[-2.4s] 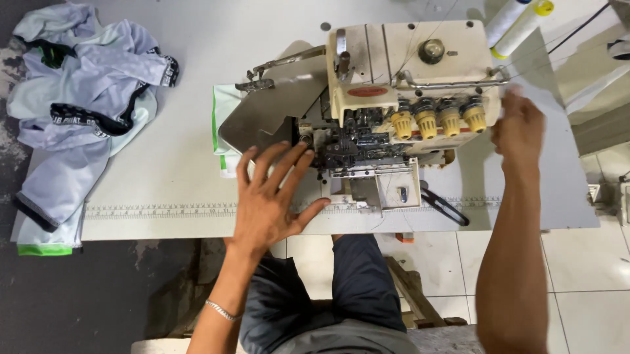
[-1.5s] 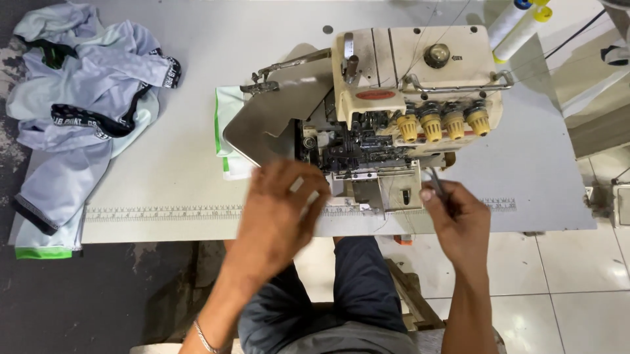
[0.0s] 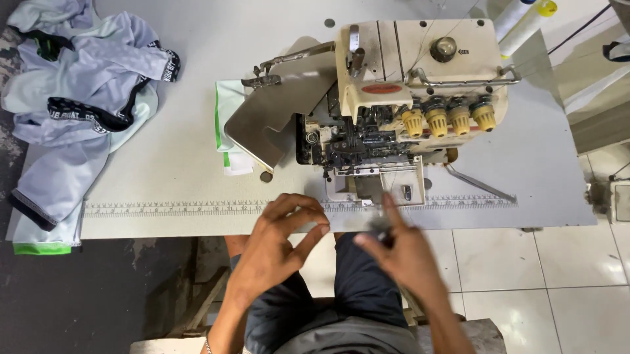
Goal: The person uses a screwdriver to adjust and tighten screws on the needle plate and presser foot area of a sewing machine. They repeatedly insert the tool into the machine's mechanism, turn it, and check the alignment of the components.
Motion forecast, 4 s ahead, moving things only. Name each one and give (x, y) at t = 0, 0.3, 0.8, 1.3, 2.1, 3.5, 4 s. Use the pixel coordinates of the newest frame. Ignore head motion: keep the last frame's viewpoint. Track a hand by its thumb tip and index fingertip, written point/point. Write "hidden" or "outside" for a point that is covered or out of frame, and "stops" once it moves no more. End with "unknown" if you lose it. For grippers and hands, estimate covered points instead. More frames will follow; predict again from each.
black thread snips: (382, 232) (349, 233) (394, 190) (373, 245) hidden (457, 181) (461, 185)
metal tweezers: (480, 184) (480, 184) (480, 184) (480, 184) (480, 184) (480, 184) (461, 173)
left hand: (328, 228)/(328, 225) (315, 216)/(318, 213) (330, 226)/(333, 221) (365, 192)/(369, 179) (362, 200)/(367, 165) (355, 226)/(370, 175) (356, 188)/(365, 175)
right hand: (360, 237)/(389, 189) (324, 246)/(345, 216) (366, 185)/(353, 183) (353, 237)/(358, 223) (381, 178)/(395, 166) (440, 183)/(440, 176) (474, 184)/(474, 169)

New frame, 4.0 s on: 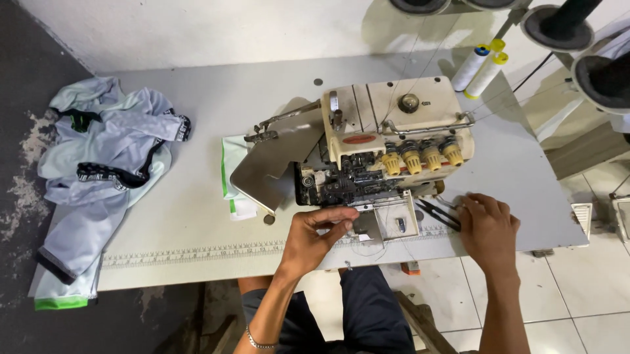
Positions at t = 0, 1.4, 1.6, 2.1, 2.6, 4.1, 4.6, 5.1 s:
metal tweezers: (449, 204) (394, 230) (379, 226) (373, 221) (390, 214) (375, 196) stops
left hand: (350, 224)/(357, 212) (348, 210)/(352, 205) (347, 208)/(356, 206) (348, 207)/(357, 205) (311, 217)/(335, 209) (343, 230)/(333, 205) (344, 219)/(338, 193) (344, 219)/(337, 193)
right hand: (464, 213)/(463, 198) (394, 239)/(399, 226) (382, 233)/(384, 223) (384, 227)/(378, 221) (401, 219)/(394, 216) (385, 202)/(382, 204) stops

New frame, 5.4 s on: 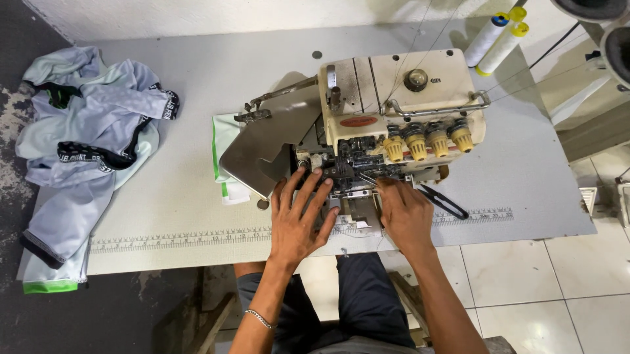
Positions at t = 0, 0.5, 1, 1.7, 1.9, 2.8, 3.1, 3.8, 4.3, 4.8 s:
metal tweezers: (371, 181) (373, 184) (372, 183) (372, 184) (371, 183) (375, 187) (383, 209) (372, 220) (405, 215) (404, 204)
left hand: (336, 205)/(333, 180) (334, 205)/(333, 180) (334, 204)/(334, 180) (333, 204)/(333, 180) (333, 203)/(334, 179) (333, 204)/(334, 180) (346, 206)/(343, 188) (350, 202)/(357, 202) (343, 199)/(352, 201) (335, 192)/(342, 192)
right hand: (382, 188)/(380, 186) (379, 191)/(382, 189) (379, 189)/(381, 188) (381, 190)/(380, 187) (380, 191)/(380, 186) (384, 192)/(379, 190) (395, 209)/(386, 206) (383, 224)/(379, 220) (404, 224)/(405, 211) (400, 211)/(399, 198)

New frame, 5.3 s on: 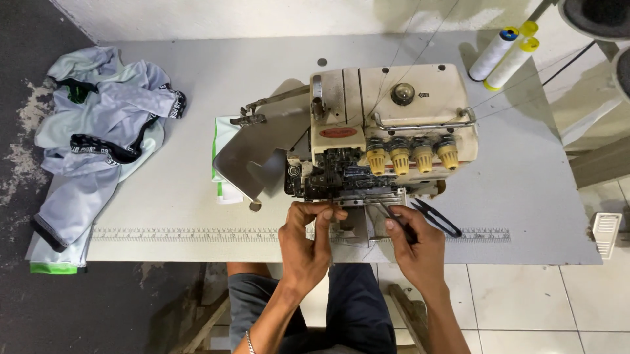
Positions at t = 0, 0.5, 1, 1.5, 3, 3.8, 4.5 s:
metal tweezers: (396, 219) (372, 194) (399, 199) (412, 222) (386, 250) (394, 242) (381, 233)
left hand: (328, 210)/(330, 212) (331, 215)/(332, 218) (343, 219)/(344, 222) (328, 230)/(331, 224) (291, 230)/(298, 230) (349, 221)/(356, 227) (342, 216)/(348, 221)
right hand: (390, 223)/(392, 210) (376, 206)/(376, 191) (403, 216)/(399, 203) (406, 231)/(413, 220) (394, 258)/(402, 250) (402, 250)/(409, 241) (391, 237)/(398, 231)

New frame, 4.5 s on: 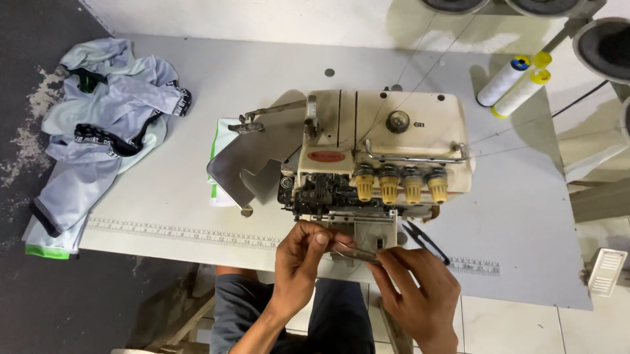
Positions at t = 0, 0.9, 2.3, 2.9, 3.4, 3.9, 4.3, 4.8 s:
metal tweezers: (362, 256) (415, 233) (495, 170) (360, 238) (356, 245) (346, 214) stops
left hand: (325, 235)/(330, 240) (328, 248)/(334, 251) (327, 245)/(333, 249) (332, 217)/(340, 222) (329, 223)/(338, 228) (290, 229)/(297, 199) (313, 237)/(309, 206) (313, 237)/(310, 206)
right hand: (371, 261)/(379, 256) (404, 234)/(422, 226) (484, 170)/(487, 159) (373, 246)/(375, 242) (372, 256)/(369, 254) (351, 226)/(348, 226) (349, 222)/(345, 223) (347, 220)/(344, 221)

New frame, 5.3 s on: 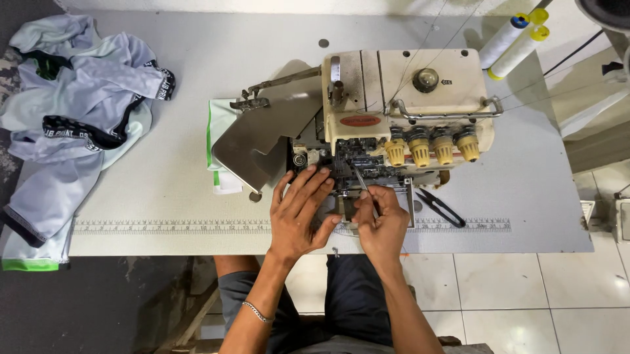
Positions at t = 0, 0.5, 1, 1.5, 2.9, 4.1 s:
metal tweezers: (362, 183) (364, 186) (363, 183) (364, 185) (364, 190) (373, 195)
left hand: (343, 214)/(334, 181) (344, 215)/(335, 180) (345, 216)/(336, 181) (345, 214)/(336, 181) (345, 216)/(336, 181) (357, 182)/(350, 169)
right hand: (367, 193)/(362, 193) (367, 194)/(363, 194) (367, 193)/(363, 193) (364, 194)/(364, 192) (365, 197)/(368, 196) (373, 210)/(375, 208)

